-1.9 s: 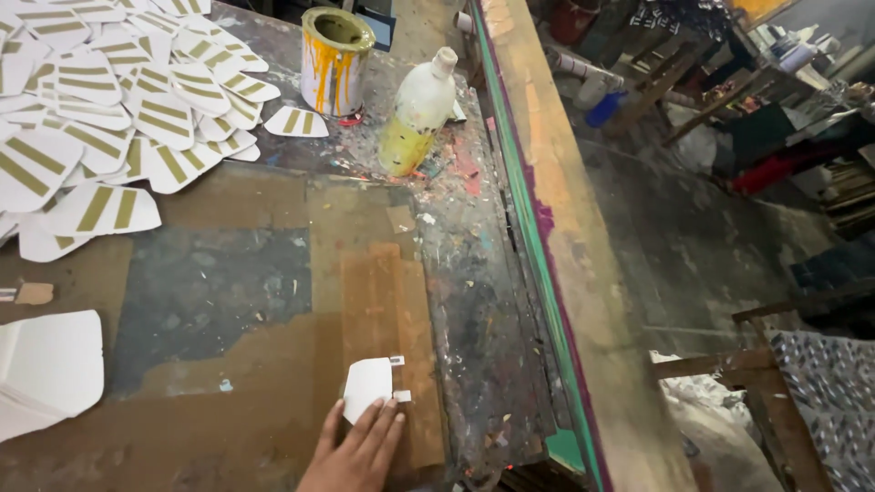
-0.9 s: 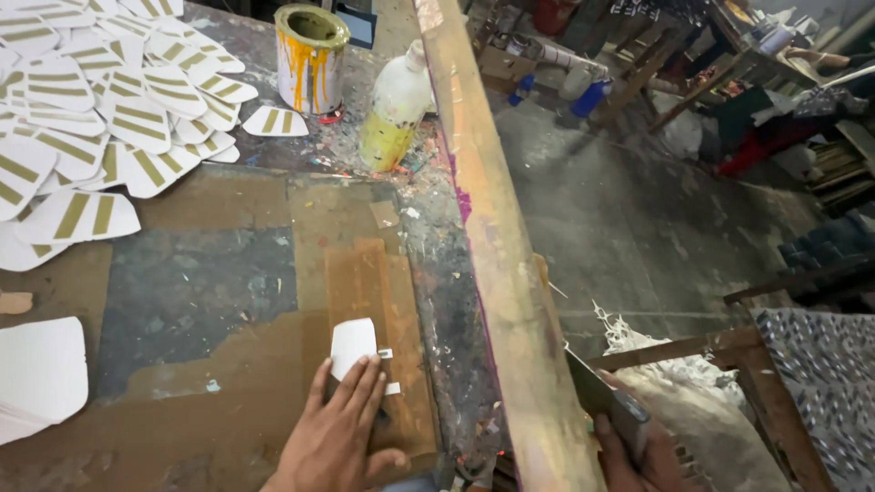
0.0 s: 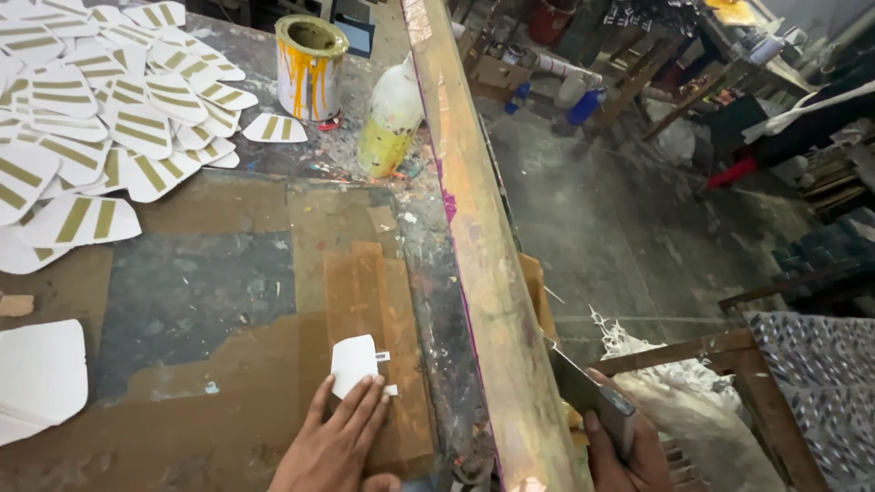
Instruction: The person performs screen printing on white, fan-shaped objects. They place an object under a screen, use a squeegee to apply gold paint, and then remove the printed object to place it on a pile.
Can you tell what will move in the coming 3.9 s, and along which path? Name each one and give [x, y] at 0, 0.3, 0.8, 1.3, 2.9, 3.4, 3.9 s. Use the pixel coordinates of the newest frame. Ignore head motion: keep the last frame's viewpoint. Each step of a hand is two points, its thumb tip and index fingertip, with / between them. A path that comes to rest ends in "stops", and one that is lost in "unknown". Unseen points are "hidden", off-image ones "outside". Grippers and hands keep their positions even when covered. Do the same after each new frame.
wooden screen printing frame with green mesh: [481, 260] [409, 278] [350, 324] [342, 327] hidden hidden [495, 264]
small metal squeegee: [595, 396] [509, 394] [368, 440] [346, 446] hidden hidden [595, 405]
white fan-shaped piece: hidden hidden hidden hidden [98, 337] [339, 354] [357, 371]
left hand: [398, 481]/[380, 393] [253, 433]/[247, 344] [174, 423]/[129, 392] [174, 428]/[127, 396] [147, 380]/[148, 356] [389, 429]/[362, 361] [360, 446]/[334, 369]
right hand: [589, 415]/[603, 381] [524, 425]/[529, 388] [398, 460]/[369, 431] [367, 466]/[347, 448] unknown

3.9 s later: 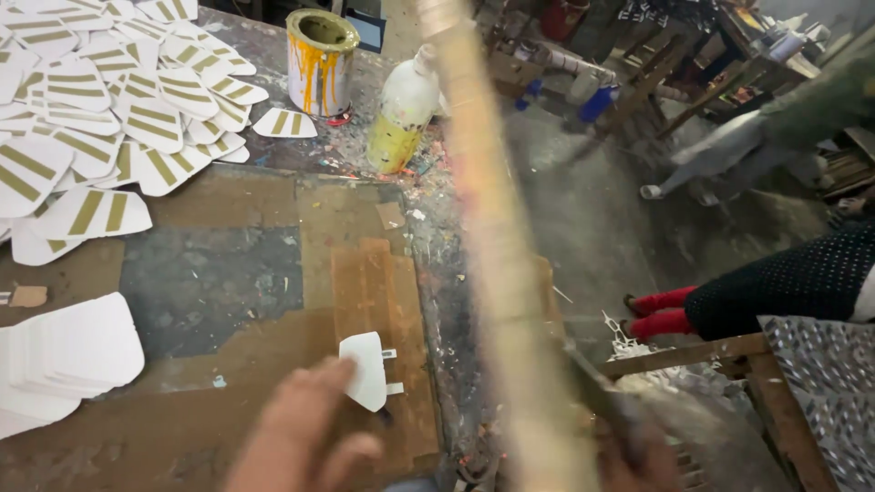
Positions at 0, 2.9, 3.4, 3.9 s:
wooden screen printing frame with green mesh: [503, 260] hidden hidden [392, 271]
white fan-shaped piece: hidden [290, 364] [355, 358] hidden
left hand: [367, 445]/[341, 367] [306, 422]/[311, 391] [406, 439]/[377, 365] [208, 422]/[232, 332]

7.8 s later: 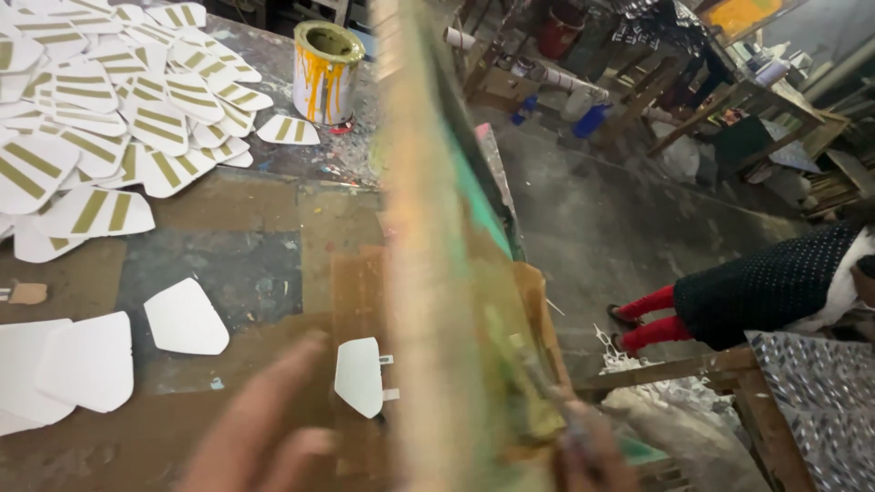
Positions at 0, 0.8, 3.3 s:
wooden screen printing frame with green mesh: [458, 267] [353, 330] [416, 276]
small metal squeegee: [561, 417] [345, 382] [518, 397]
left hand: [327, 441]/[301, 349] [189, 428]/[137, 392] [253, 449]/[258, 360]
right hand: [545, 486]/[544, 457] [372, 406]/[346, 389] [521, 468]/[524, 438]

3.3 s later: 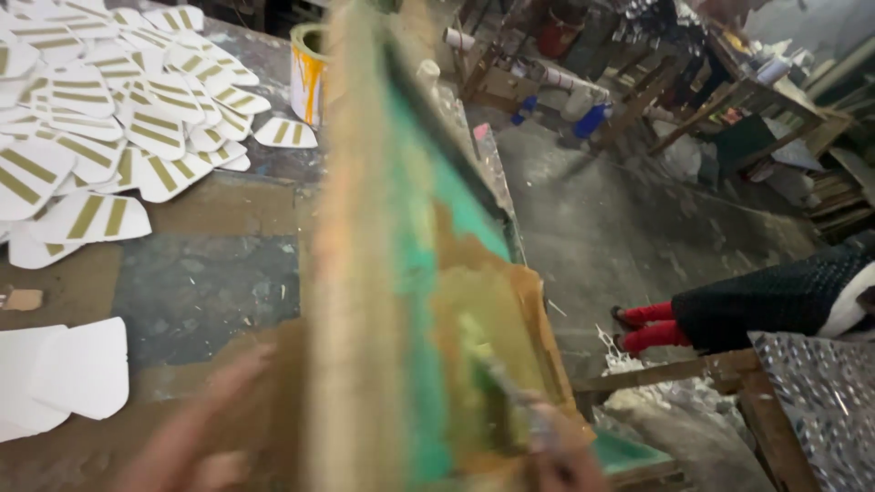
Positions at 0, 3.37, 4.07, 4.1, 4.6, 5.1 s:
wooden screen printing frame with green mesh: [417, 280] [502, 267] [471, 264] [451, 270] [359, 325] [347, 334]
small metal squeegee: [520, 403] [602, 412] [580, 411] [562, 407] [393, 450] [347, 447]
left hand: [249, 456]/[257, 366] [411, 481]/[389, 401] [380, 472]/[354, 383] [352, 470]/[334, 378] [186, 427]/[131, 390] [183, 452]/[132, 410]
right hand: [523, 476]/[526, 445] [602, 468]/[611, 429] [584, 437]/[595, 404] [568, 437]/[579, 406] [420, 468]/[403, 438] [369, 466]/[350, 448]

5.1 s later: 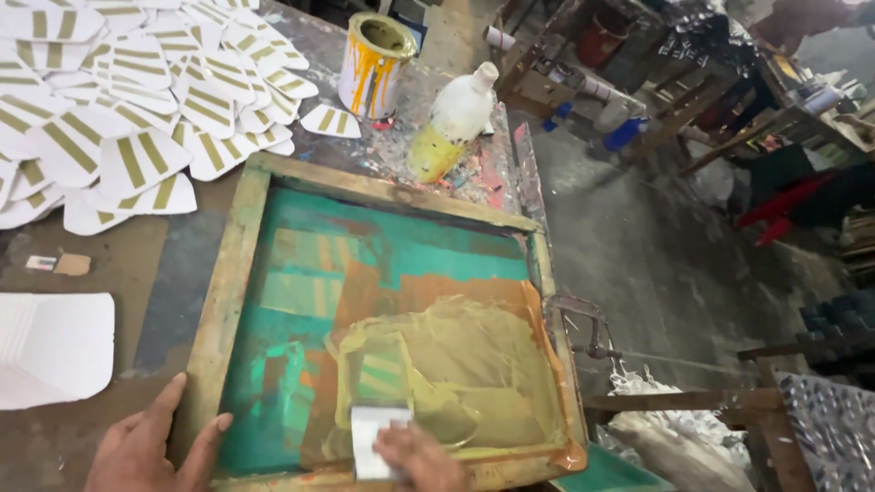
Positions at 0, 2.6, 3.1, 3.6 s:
wooden screen printing frame with green mesh: [386, 328] hidden [567, 266] hidden
small metal squeegee: [380, 440] hidden [650, 438] hidden
left hand: [224, 429]/[178, 383] [428, 465]/[419, 395] [439, 453]/[420, 376] [331, 428]/[323, 338]

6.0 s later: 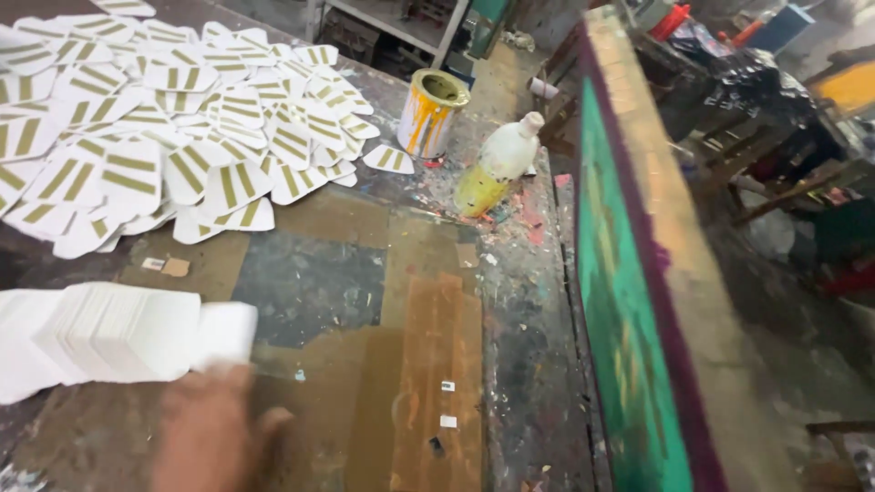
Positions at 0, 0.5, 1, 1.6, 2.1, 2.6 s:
wooden screen printing frame with green mesh: hidden hidden hidden [595, 319] [440, 333] [428, 344]
small metal squeegee: hidden hidden hidden outside [458, 459] [420, 382]
white fan-shaped piece: [223, 338] [415, 370] [439, 389] [431, 392] hidden hidden
left hand: [282, 410]/[248, 363] [451, 456]/[437, 382] [438, 471]/[432, 400] outside/[452, 424] [245, 361]/[257, 346] [270, 395]/[244, 356]

